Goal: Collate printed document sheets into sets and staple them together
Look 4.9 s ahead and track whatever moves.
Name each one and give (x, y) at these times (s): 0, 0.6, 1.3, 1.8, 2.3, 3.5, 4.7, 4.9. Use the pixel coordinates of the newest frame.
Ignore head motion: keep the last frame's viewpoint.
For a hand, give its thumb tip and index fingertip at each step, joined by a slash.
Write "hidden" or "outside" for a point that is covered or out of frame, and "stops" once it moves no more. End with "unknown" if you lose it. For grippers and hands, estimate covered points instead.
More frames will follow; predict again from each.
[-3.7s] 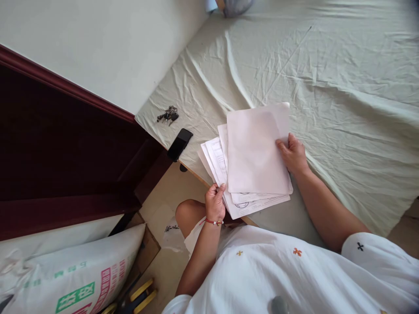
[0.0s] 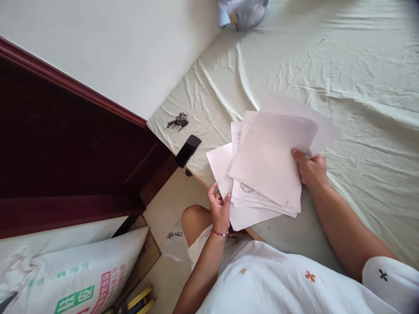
white paper sheets with blank top page: (275, 153) (265, 164) (258, 169) (269, 157) (335, 170) (260, 165) (273, 151) (275, 149)
stack of printed documents: (241, 192) (244, 196) (244, 197) (242, 194) (253, 182) (247, 202) (244, 196) (245, 196)
left hand: (229, 193)/(216, 183) (224, 190)/(227, 189) (228, 192)/(229, 190) (225, 188)/(228, 192) (227, 188)/(230, 195) (226, 192)/(231, 197) (226, 191)/(228, 200) (228, 190)/(231, 197)
right hand: (291, 149)/(293, 151) (278, 159)/(282, 166) (272, 162)/(275, 166) (284, 153)/(287, 158) (301, 146)/(296, 149) (276, 160)/(276, 158) (287, 151)/(289, 148) (289, 149)/(292, 147)

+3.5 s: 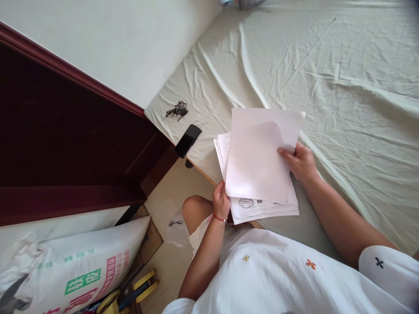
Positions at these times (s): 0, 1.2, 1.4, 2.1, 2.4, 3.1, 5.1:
white paper sheets with blank top page: (262, 155) (276, 140) (278, 139) (305, 116) (320, 103) (262, 151) (258, 161)
stack of printed documents: (247, 192) (245, 186) (246, 186) (254, 172) (254, 172) (246, 190) hidden
right hand: (278, 150)/(278, 148) (291, 140)/(293, 138) (293, 139)/(295, 137) unknown

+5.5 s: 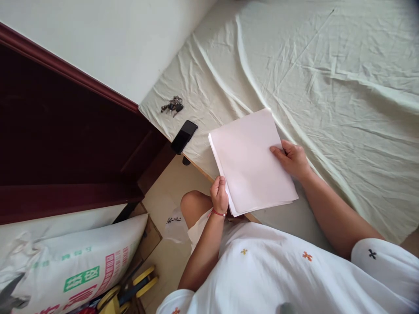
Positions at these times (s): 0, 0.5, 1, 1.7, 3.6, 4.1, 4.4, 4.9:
white paper sheets with blank top page: (252, 162) (251, 163) (251, 163) (251, 166) (243, 164) (238, 155) (256, 150) (269, 174)
left hand: (222, 176)/(227, 185) (223, 177)/(227, 183) (224, 177)/(227, 186) (225, 177)/(226, 187) (229, 170)/(232, 167) (235, 174)/(237, 170) (227, 177)/(224, 174) (233, 181)/(230, 177)
right hand: (271, 148)/(285, 156) (268, 150)/(280, 158) (267, 150)/(277, 158) (272, 149)/(268, 149) (285, 155)/(275, 159) (271, 172)/(269, 163) (289, 165)/(292, 153) (301, 177)/(295, 169)

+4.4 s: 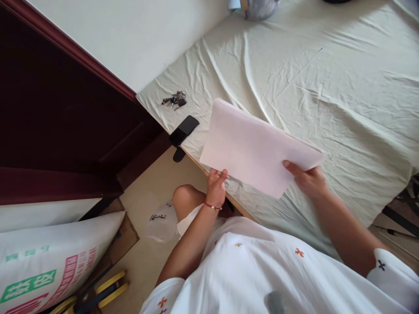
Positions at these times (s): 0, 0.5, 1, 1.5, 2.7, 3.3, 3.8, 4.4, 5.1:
white paper sheets with blank top page: (255, 148) (265, 170) (269, 164) (276, 191) (248, 124) (259, 132) (258, 165) (253, 166) (256, 172)
left hand: (227, 170)/(223, 168) (232, 175)/(229, 171) (234, 175)/(233, 172) (248, 187)/(246, 189) (229, 157)/(230, 149) (231, 168)/(231, 173) (233, 187)/(236, 193) (223, 161)/(227, 158) (225, 170)/(232, 166)
right hand: (283, 163)/(285, 154) (292, 174)/(286, 168) (296, 162)/(295, 156) (269, 164)/(265, 164) (278, 149)/(275, 146) (272, 144)/(271, 146) (270, 158)/(269, 162) (272, 167)/(269, 170) (279, 161)/(271, 160)

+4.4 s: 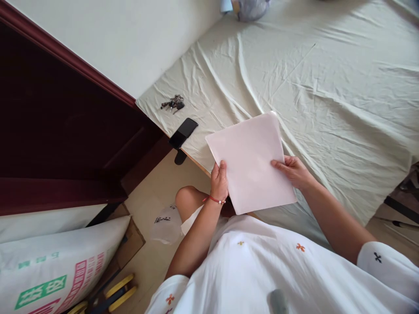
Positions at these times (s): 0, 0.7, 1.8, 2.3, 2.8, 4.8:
white paper sheets with blank top page: (253, 163) (255, 169) (258, 168) (262, 171) (264, 172) (268, 170)
left hand: (223, 160)/(227, 158) (225, 169)/(232, 165) (219, 161)/(226, 167) (225, 155)/(226, 164) (226, 155)/(225, 163) (226, 146)/(220, 155)
right hand: (271, 163)/(269, 166) (278, 157)/(271, 157) (265, 143)/(268, 148) (264, 143)/(272, 148) (266, 143)/(273, 149) (266, 140)/(271, 143)

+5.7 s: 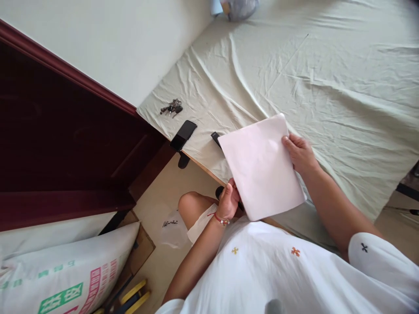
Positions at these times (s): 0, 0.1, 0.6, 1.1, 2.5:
white paper sheets with blank top page: (262, 167) (259, 168) (256, 181) (258, 178) (257, 177)
left hand: (230, 182)/(240, 177) (240, 185)/(244, 181) (244, 201)/(244, 197) (250, 206)/(251, 210) (251, 206)/(247, 210)
right hand: (281, 136)/(281, 144) (275, 138)/(277, 146) (267, 155)/(266, 154) stops

